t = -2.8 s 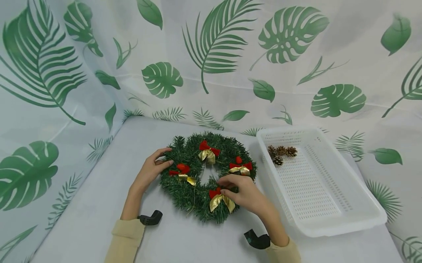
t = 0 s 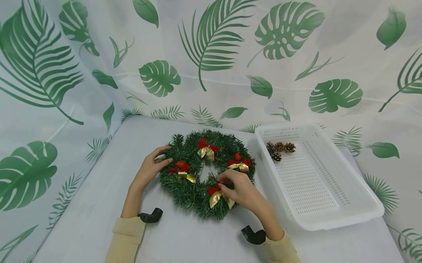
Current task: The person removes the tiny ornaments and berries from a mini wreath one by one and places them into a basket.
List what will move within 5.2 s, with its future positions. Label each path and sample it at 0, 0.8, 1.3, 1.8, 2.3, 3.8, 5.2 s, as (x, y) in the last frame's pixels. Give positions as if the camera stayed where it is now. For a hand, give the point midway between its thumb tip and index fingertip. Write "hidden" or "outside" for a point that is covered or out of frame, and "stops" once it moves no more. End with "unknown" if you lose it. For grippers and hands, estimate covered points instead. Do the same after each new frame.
small red berry: (218, 188) (220, 184) (223, 182) (223, 182) (225, 177) (269, 164) (286, 155)
right hand: (225, 184) (224, 183) (226, 181) (227, 180) (230, 177) (273, 167) (290, 156)

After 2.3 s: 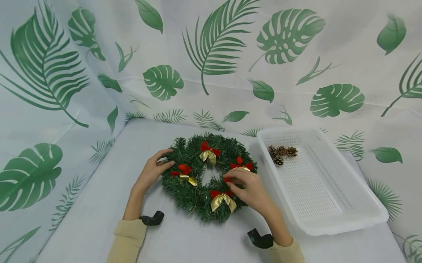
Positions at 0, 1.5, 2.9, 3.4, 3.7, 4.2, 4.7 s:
small red berry: (227, 180) (271, 167) (288, 159) (290, 158) (289, 160) (290, 164) (289, 165)
right hand: (232, 180) (275, 170) (292, 159) (294, 159) (293, 160) (294, 162) (293, 164)

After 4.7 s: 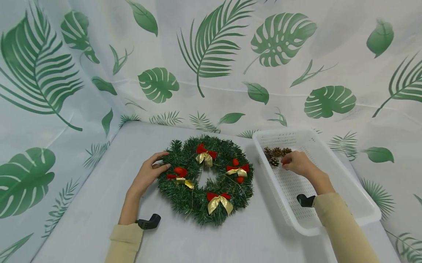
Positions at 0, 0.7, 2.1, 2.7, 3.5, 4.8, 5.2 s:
right hand: (288, 164) (287, 164) (291, 165) (289, 163) (282, 161) (254, 175) (247, 180)

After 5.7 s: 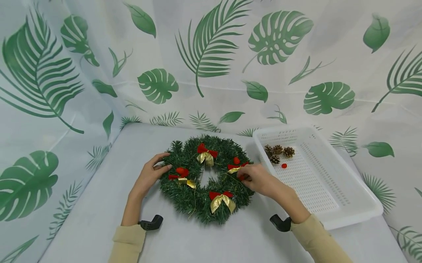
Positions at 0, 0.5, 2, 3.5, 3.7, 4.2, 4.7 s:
small red berry: (242, 178) (242, 177) (271, 157) (288, 154) (288, 155) (290, 158) (289, 162)
right hand: (247, 180) (247, 179) (276, 159) (291, 157) (292, 157) (294, 160) (292, 161)

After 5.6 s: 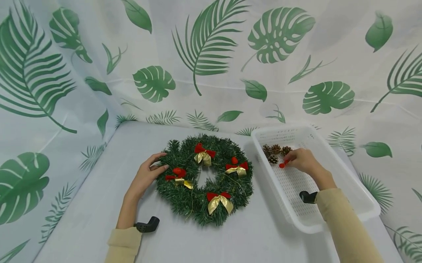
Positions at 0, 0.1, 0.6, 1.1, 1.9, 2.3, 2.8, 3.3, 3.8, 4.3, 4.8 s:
right hand: (291, 163) (290, 162) (293, 161) (291, 158) (283, 151) (278, 150) (271, 150) (260, 150) (249, 153) (243, 158) (240, 159)

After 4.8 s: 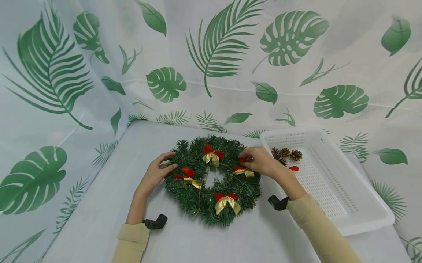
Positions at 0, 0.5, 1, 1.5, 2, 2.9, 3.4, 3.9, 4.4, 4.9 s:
small red berry: (242, 161) (242, 161) (243, 161) (244, 159) (246, 159) (258, 154) (263, 152) (276, 149) (288, 155) (295, 158)
right hand: (248, 161) (247, 162) (248, 163) (249, 160) (252, 159) (263, 155) (268, 153) (281, 150) (293, 155) (300, 159)

